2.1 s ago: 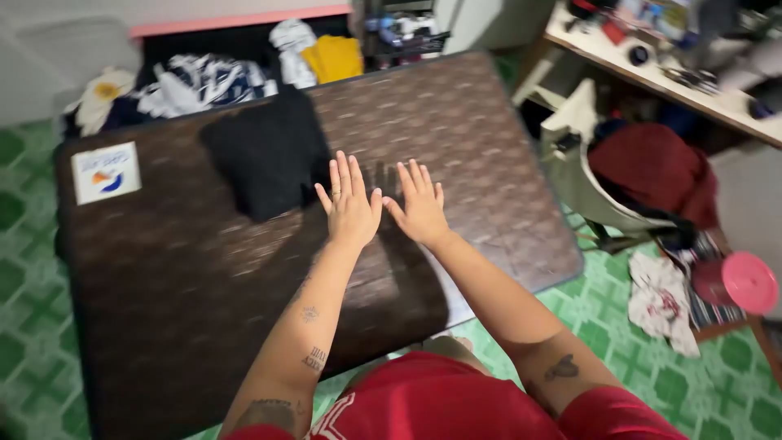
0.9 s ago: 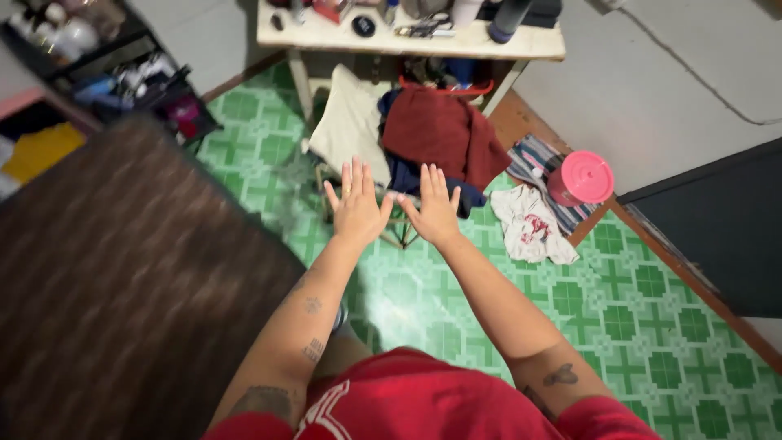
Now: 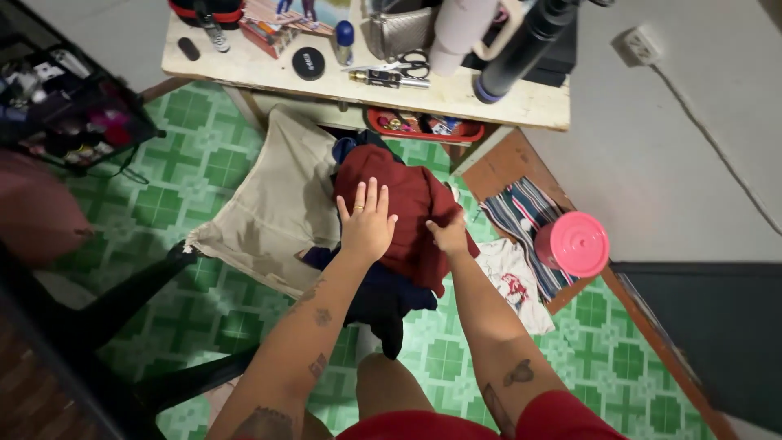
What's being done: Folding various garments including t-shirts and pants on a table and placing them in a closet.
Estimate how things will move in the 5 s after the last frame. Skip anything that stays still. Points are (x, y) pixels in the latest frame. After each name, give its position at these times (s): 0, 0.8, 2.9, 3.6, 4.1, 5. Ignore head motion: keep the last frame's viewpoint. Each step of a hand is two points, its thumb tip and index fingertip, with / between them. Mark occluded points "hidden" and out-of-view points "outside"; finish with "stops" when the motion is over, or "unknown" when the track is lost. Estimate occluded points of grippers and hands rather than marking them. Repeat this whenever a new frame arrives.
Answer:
maroon sweatshirt: (403, 214) (378, 301) outside outside outside outside
left hand: (394, 216)/(384, 188) (331, 276)/(347, 261) outside outside outside outside
right hand: (428, 222)/(455, 209) (339, 360)/(339, 331) unknown

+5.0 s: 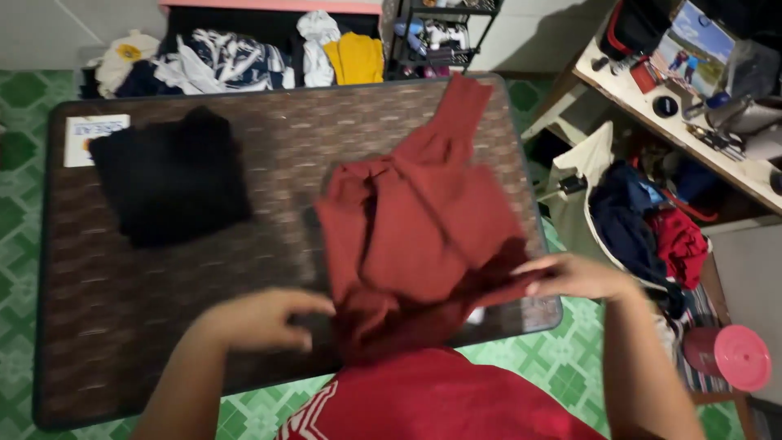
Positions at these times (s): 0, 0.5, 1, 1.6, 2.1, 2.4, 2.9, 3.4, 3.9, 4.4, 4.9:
maroon sweatshirt: (422, 238) (419, 250) (385, 212) (400, 211) (410, 181) (410, 181) (410, 181) (420, 191) (389, 182) (396, 171) (389, 187)
left hand: (301, 333)/(326, 303) (353, 200)/(352, 209) (272, 130)/(258, 107) (286, 143)/(271, 135) (357, 248)/(355, 224) (350, 215)/(340, 198) (284, 232)/(269, 222) (324, 313)/(329, 300) (283, 134)/(294, 119) (301, 226)/(289, 231) (281, 273)/(266, 286)
right hand: (533, 285)/(520, 271) (449, 183)/(456, 166) (411, 69)/(415, 67) (453, 139)/(455, 131) (467, 224)/(482, 199) (491, 235)/(511, 213) (501, 252)/(516, 230) (535, 264)/(529, 252) (545, 229)/(538, 227) (515, 222)/(525, 207) (520, 229)/(533, 224)

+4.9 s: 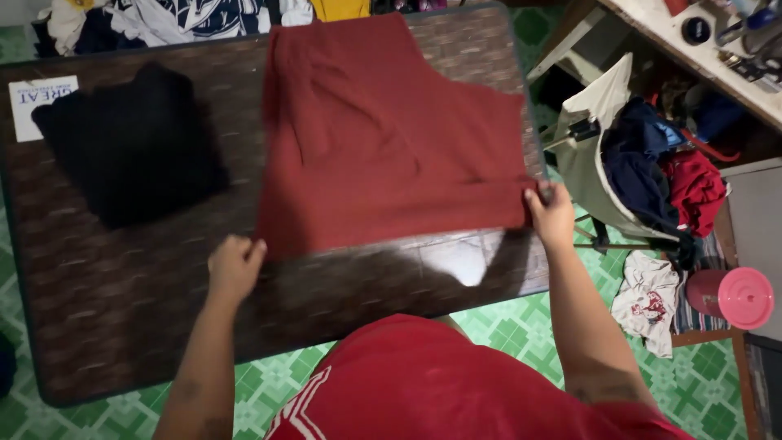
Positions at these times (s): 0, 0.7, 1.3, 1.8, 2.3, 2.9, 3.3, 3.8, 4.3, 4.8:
maroon sweatshirt: (379, 147) (397, 160) (399, 171) (395, 162) (385, 161) (386, 156) (381, 175) (388, 172) (384, 154) (382, 202)
left hand: (265, 245)/(250, 260) (343, 183)/(345, 169) (346, 236)/(352, 209) (323, 228)/(324, 230) (384, 200)/(370, 184) (319, 177)/(300, 162) (276, 54)/(251, 54) (281, 48)/(260, 50) (229, 50)/(237, 30) (300, 182)/(271, 190)
right hand: (525, 191)/(540, 184) (462, 246)/(470, 219) (480, 272)/(485, 247) (547, 198)/(558, 169) (534, 202)/(538, 201) (522, 187)/(541, 174) (484, 148)/(493, 124) (486, 145)/(491, 132) (531, 141)/(533, 127) (411, 205)/(415, 169)

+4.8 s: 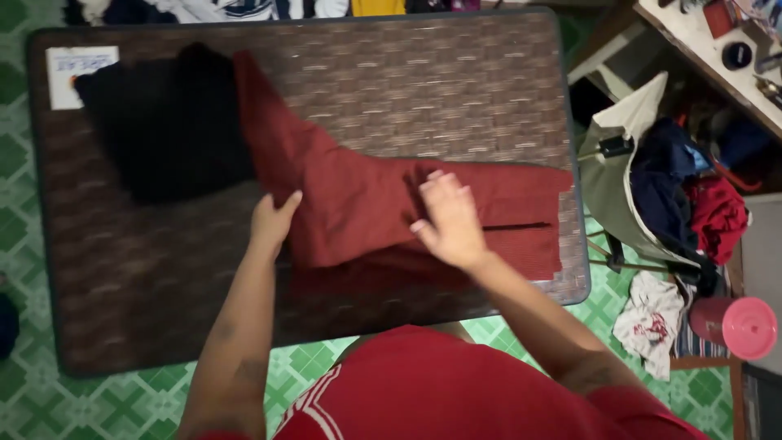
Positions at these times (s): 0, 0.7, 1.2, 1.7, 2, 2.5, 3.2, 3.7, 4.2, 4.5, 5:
maroon sweatshirt: (391, 214) (435, 255) (437, 245) (427, 229) (422, 233) (472, 230) (454, 227) (456, 235) (426, 267) (430, 246) (417, 231)
left hand: (310, 190)/(279, 195) (401, 360)/(404, 344) (357, 210)/(353, 202) (387, 210)/(388, 207) (380, 254)/(378, 217) (366, 246)/(366, 233) (409, 230)/(397, 220) (401, 213)/(391, 180) (365, 263)/(345, 244) (386, 233)/(377, 220) (334, 269)/(360, 243)
right hand: (421, 220)/(428, 183) (460, 351)/(432, 295) (521, 225)/(520, 187) (505, 208)/(525, 202) (509, 216)/(541, 214) (569, 204)/(577, 190) (403, 323)/(397, 293) (482, 258)/(487, 265) (473, 248)/(480, 240) (475, 251)/(472, 231) (488, 262)/(472, 244)

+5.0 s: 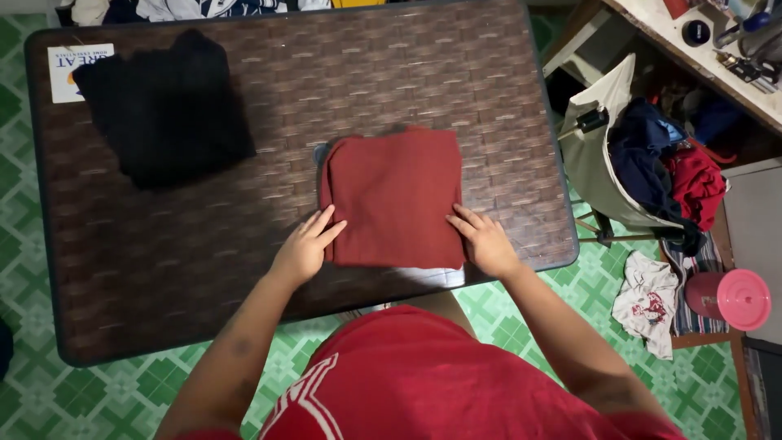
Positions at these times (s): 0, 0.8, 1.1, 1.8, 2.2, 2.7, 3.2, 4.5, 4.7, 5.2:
maroon sweatshirt: (393, 199) (381, 211) (349, 222) (247, 271) (247, 271) (247, 271) (233, 158) (161, 164) (161, 164) hidden
folded black garment: (167, 112) (167, 112) (167, 112) (140, 146) (89, 120) (202, 229) (234, 232) (61, 167) (61, 167) hidden
left hand: (318, 245)/(343, 220) (362, 218)/(323, 187) (326, 222)/(287, 199) (140, 160)/(111, 159) (97, 122)/(113, 119) (206, 239)/(195, 223) (228, 246)/(188, 239) (296, 256)/(273, 217) (383, 252)/(364, 213) (580, 309)/(561, 261)
right hand: (466, 234)/(450, 217) (412, 226)/(437, 186) (379, 232)/(404, 191) (215, 128)/(263, 108) (180, 123)/(204, 103) (272, 221)/(300, 185) (279, 251)/(311, 206) (324, 256)/(349, 223) (389, 275)/(420, 239) (583, 320)/(615, 302)

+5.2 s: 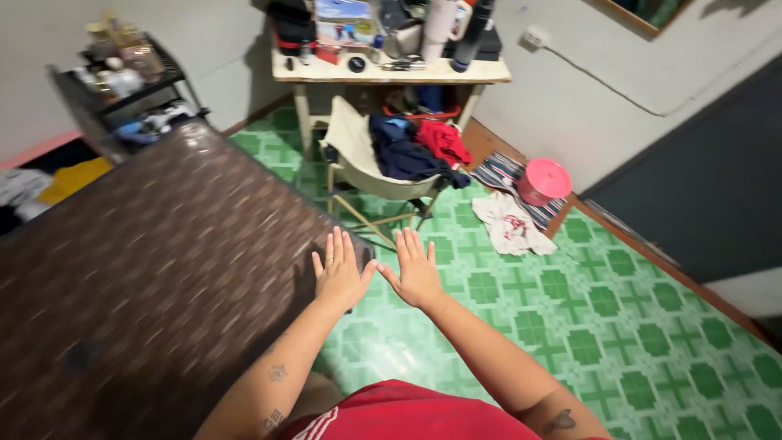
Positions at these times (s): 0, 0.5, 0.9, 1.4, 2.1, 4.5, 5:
red printed t-shirt: (442, 141) (442, 141) (442, 141) (431, 143) (399, 155) (269, 236) (162, 57)
left hand: (373, 261)/(343, 236) (389, 185)/(369, 163) (401, 142)/(384, 130) (415, 148)/(401, 139) (400, 187)/(391, 175) (123, 374)/(113, 374) unknown
right hand: (378, 266)/(398, 234) (401, 184)/(422, 168) (422, 141)/(440, 134) (443, 163)/(459, 151) (409, 160)/(412, 167) unknown

